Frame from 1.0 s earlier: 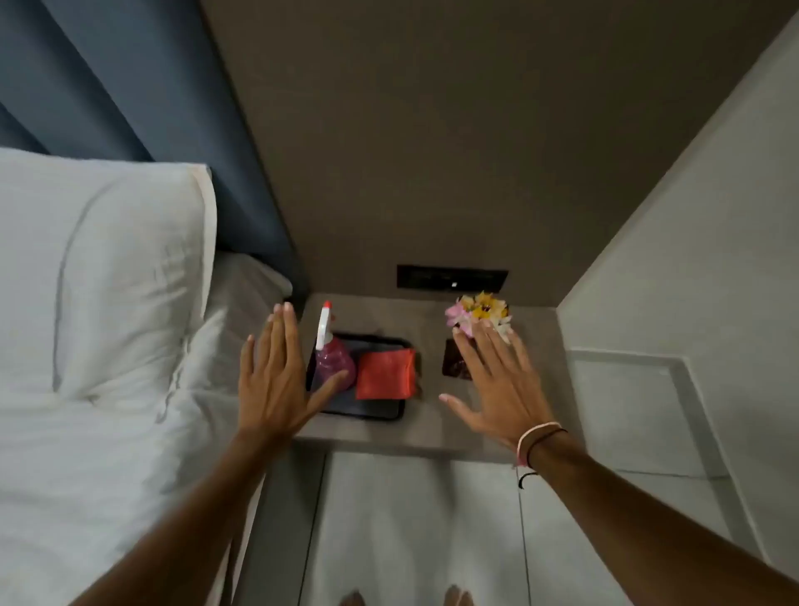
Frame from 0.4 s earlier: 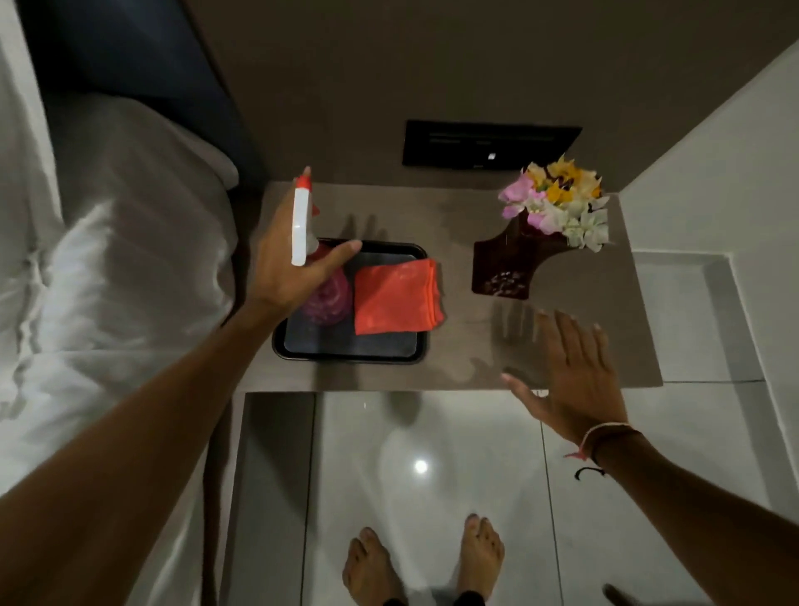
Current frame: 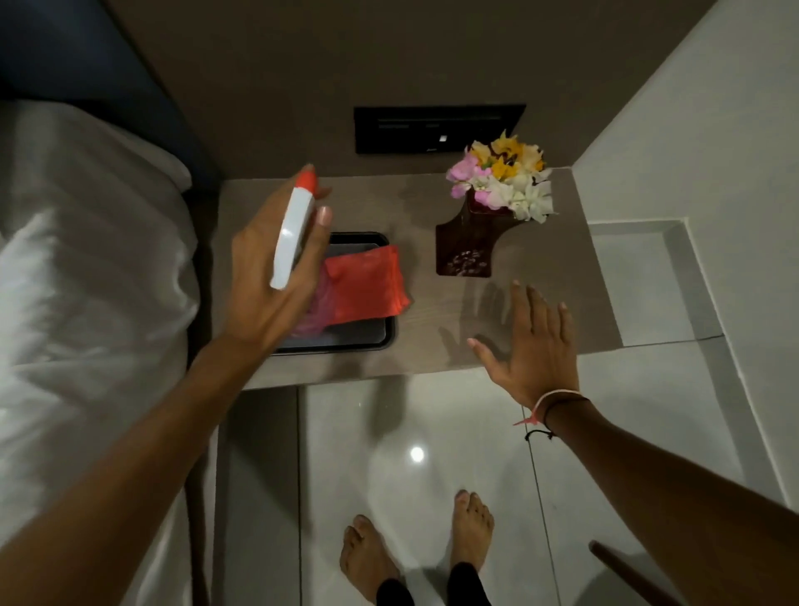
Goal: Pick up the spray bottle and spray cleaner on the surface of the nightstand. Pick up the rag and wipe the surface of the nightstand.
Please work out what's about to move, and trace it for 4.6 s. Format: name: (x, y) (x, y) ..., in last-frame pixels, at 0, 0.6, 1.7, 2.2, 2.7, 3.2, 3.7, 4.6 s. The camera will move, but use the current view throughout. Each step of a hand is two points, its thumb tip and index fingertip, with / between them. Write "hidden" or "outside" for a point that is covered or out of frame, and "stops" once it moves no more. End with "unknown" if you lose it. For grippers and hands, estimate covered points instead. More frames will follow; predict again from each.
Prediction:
pink spray bottle: (303, 277) (438, 428) hidden (257, 271) stops
red folded rag: (366, 285) (366, 285) (366, 285) (366, 285) (352, 288) (378, 291) (500, 345) (478, 247)
left hand: (326, 205)/(318, 210) (483, 326)/(470, 356) unknown
right hand: (475, 339)/(521, 287) (565, 337)/(607, 287) (480, 356)/(514, 298) (367, 329)/(395, 271) (353, 294)/(353, 243) (375, 295)/(393, 280) (499, 351)/(508, 336) (465, 277)/(469, 236)

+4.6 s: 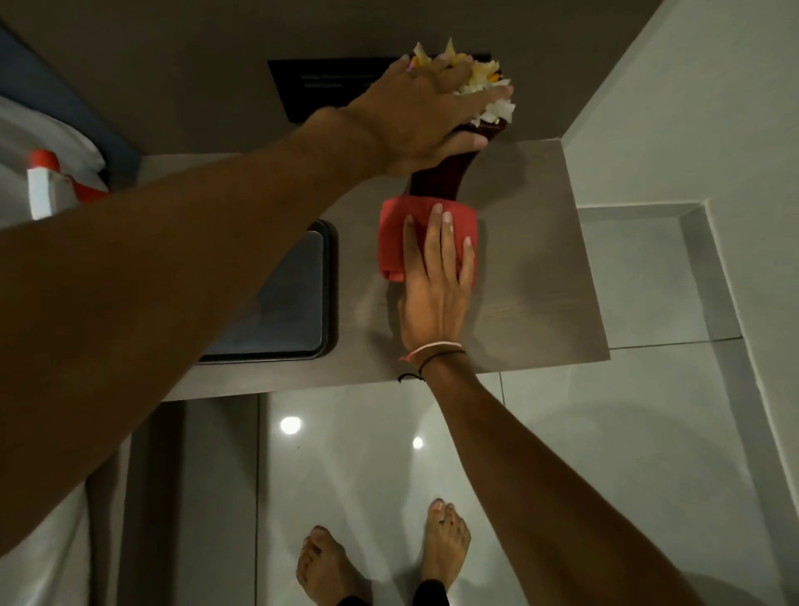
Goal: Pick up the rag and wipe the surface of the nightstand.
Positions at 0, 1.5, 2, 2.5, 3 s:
red folded rag: (427, 237) (463, 226) (435, 293) (423, 313) (312, 303)
left hand: (484, 140)/(503, 79) (486, 151)/(501, 88) (481, 162)/(502, 96) (407, 208)/(388, 128) (270, 336)/(254, 313)
right hand: (410, 275)/(416, 224) (451, 267)/(476, 211) (412, 320)/(419, 270) (429, 311)/(431, 294) (343, 296)/(341, 282)

